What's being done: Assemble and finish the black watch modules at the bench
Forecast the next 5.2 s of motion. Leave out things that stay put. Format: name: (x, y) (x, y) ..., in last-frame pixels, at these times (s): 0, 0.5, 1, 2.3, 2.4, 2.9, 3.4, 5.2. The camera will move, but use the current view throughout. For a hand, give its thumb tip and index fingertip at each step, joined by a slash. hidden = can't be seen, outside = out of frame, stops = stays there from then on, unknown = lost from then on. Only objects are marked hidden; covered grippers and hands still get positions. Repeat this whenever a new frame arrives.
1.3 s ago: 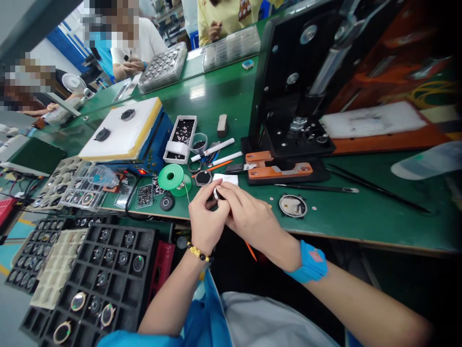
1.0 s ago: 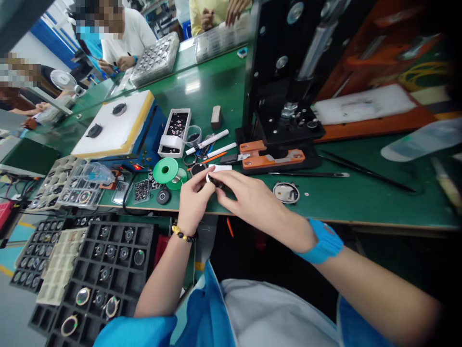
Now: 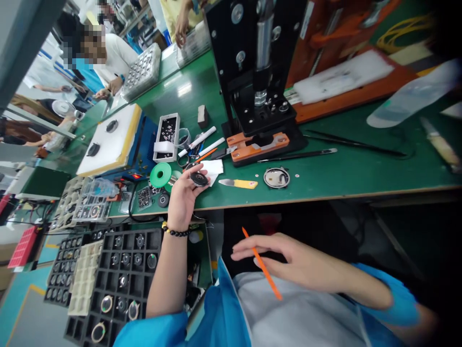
orange plastic pry stick: (261, 263) (240, 190) (230, 164) (232, 190) (233, 188) (233, 193) (233, 196) hidden
left hand: (192, 178)/(201, 167) (189, 176)/(198, 166) (186, 175)/(197, 169) (195, 179)/(200, 178) (196, 179)/(199, 179) (197, 180)/(197, 181) (198, 186)/(196, 182) (193, 173)/(189, 181)
right hand: (251, 254)/(233, 251) (235, 188)/(221, 166) (216, 172)/(208, 179) (209, 186)/(205, 185) (209, 187)/(205, 187) (210, 190)/(205, 193) (211, 191)/(206, 192) unknown

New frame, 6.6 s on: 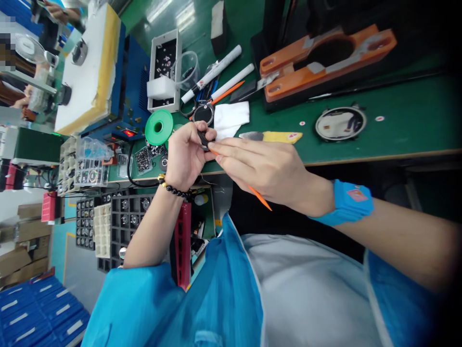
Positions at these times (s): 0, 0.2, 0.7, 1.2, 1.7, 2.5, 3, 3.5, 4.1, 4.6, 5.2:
black watch module: (203, 139) (210, 136) (204, 134) (199, 136) (203, 137) (207, 139) (212, 139) (229, 135) (232, 140) (236, 141) (235, 137)
orange plastic pry stick: (244, 182) (243, 172) (238, 170) (227, 172) (269, 144) (208, 144) (226, 132) (314, 136) (327, 162) (332, 170) (327, 148)
left hand: (205, 123)/(201, 129) (207, 133)/(200, 135) (200, 136)/(193, 138) (198, 139)/(192, 139) (216, 143)/(201, 128) (197, 132)/(192, 134) (206, 132)/(205, 126) (231, 147)/(231, 125) (246, 144)/(240, 125) (250, 146)/(244, 123) (252, 141)/(242, 122)
right hand: (225, 162)/(213, 166) (229, 153)/(216, 155) (225, 150)/(213, 148) (216, 146)/(207, 148) (239, 145)/(224, 144) (210, 140)/(199, 127) (219, 143)/(218, 116) (259, 137)/(239, 126) (268, 153)/(247, 138) (263, 158)/(251, 140) (259, 143)/(245, 129)

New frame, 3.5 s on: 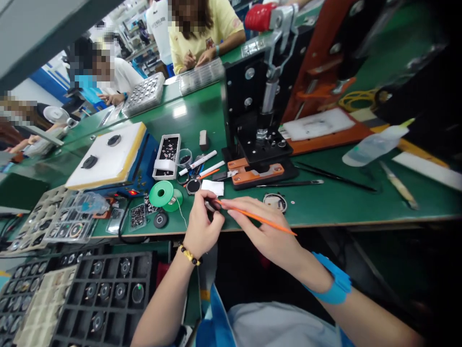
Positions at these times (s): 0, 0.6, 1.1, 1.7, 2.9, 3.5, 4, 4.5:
black watch module: (214, 204) (216, 209) (219, 210) (218, 207) (215, 203) (206, 202) stops
orange plastic pry stick: (257, 218) (257, 241) (262, 250) (263, 241) (246, 219) (226, 181) (210, 181) (210, 181)
left hand: (215, 213)/(215, 199) (225, 212)/(221, 200) (228, 214)/(223, 200) (229, 211)/(222, 199) (226, 207)/(219, 195) (213, 209)/(207, 194) (209, 204)/(202, 192) (212, 206)/(203, 188)
right hand: (232, 213)/(220, 204) (238, 223)/(225, 213) (236, 225)/(228, 214) (233, 215)/(224, 207) (225, 205)/(216, 204) (234, 191)/(229, 182) (214, 202)/(205, 197) (212, 202)/(200, 197)

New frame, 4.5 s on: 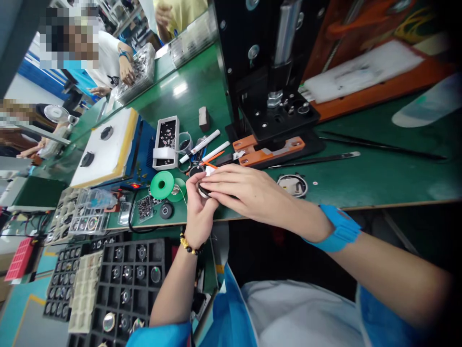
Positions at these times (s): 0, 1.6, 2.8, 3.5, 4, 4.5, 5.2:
black watch module: (204, 190) hidden (210, 191) (210, 192) (212, 190) (202, 197) (214, 186)
left hand: (216, 195)/(204, 176) (204, 192)/(208, 176) (204, 192)/(206, 182) (204, 195)/(208, 179) (205, 193)/(207, 180) (197, 200)/(211, 173) (208, 188)/(208, 175)

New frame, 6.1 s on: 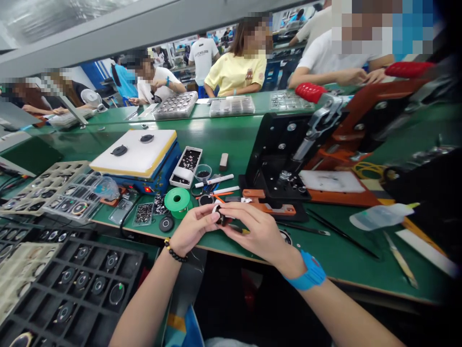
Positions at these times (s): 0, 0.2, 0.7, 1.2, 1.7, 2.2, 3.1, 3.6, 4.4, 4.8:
left hand: (222, 215)/(225, 206) (220, 215)/(222, 204) (215, 214)/(219, 206) (218, 222)/(217, 206) (225, 228)/(218, 197) (231, 227)/(222, 206) (233, 225)/(223, 205) (228, 221)/(224, 202) (226, 219)/(225, 203) (224, 217)/(224, 199)
right hand: (225, 222)/(219, 213) (225, 222)/(218, 212) (223, 223)/(224, 204) (225, 221)/(227, 202) (226, 216)/(223, 199) (229, 207)/(227, 204) (230, 208)/(229, 208) (230, 206)/(227, 198) (233, 208)/(225, 198) (238, 207)/(229, 197)

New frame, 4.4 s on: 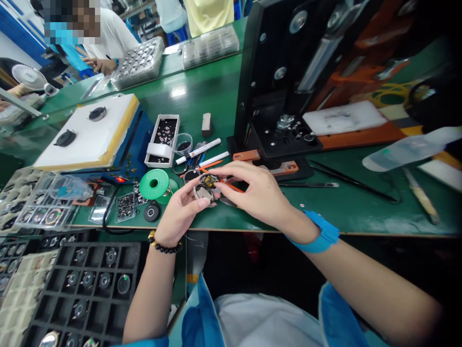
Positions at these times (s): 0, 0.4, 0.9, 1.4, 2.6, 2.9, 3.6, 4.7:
black watch module: (206, 187) (208, 189) (209, 182) (208, 188) (210, 194) (209, 196) (214, 187) (201, 207)
left hand: (210, 199)/(209, 177) (208, 197)/(208, 173) (205, 188)/(207, 173) (207, 189)/(207, 184) (214, 188)/(213, 186) (212, 188)/(210, 189) (198, 188)/(198, 188) (200, 198)/(197, 195)
right hand: (220, 182)/(207, 172) (226, 179)/(211, 170) (227, 176)/(215, 168) (226, 178)/(214, 169) (223, 184)/(209, 178) (222, 186)/(208, 181) (224, 189)/(209, 174) (224, 191)/(207, 175)

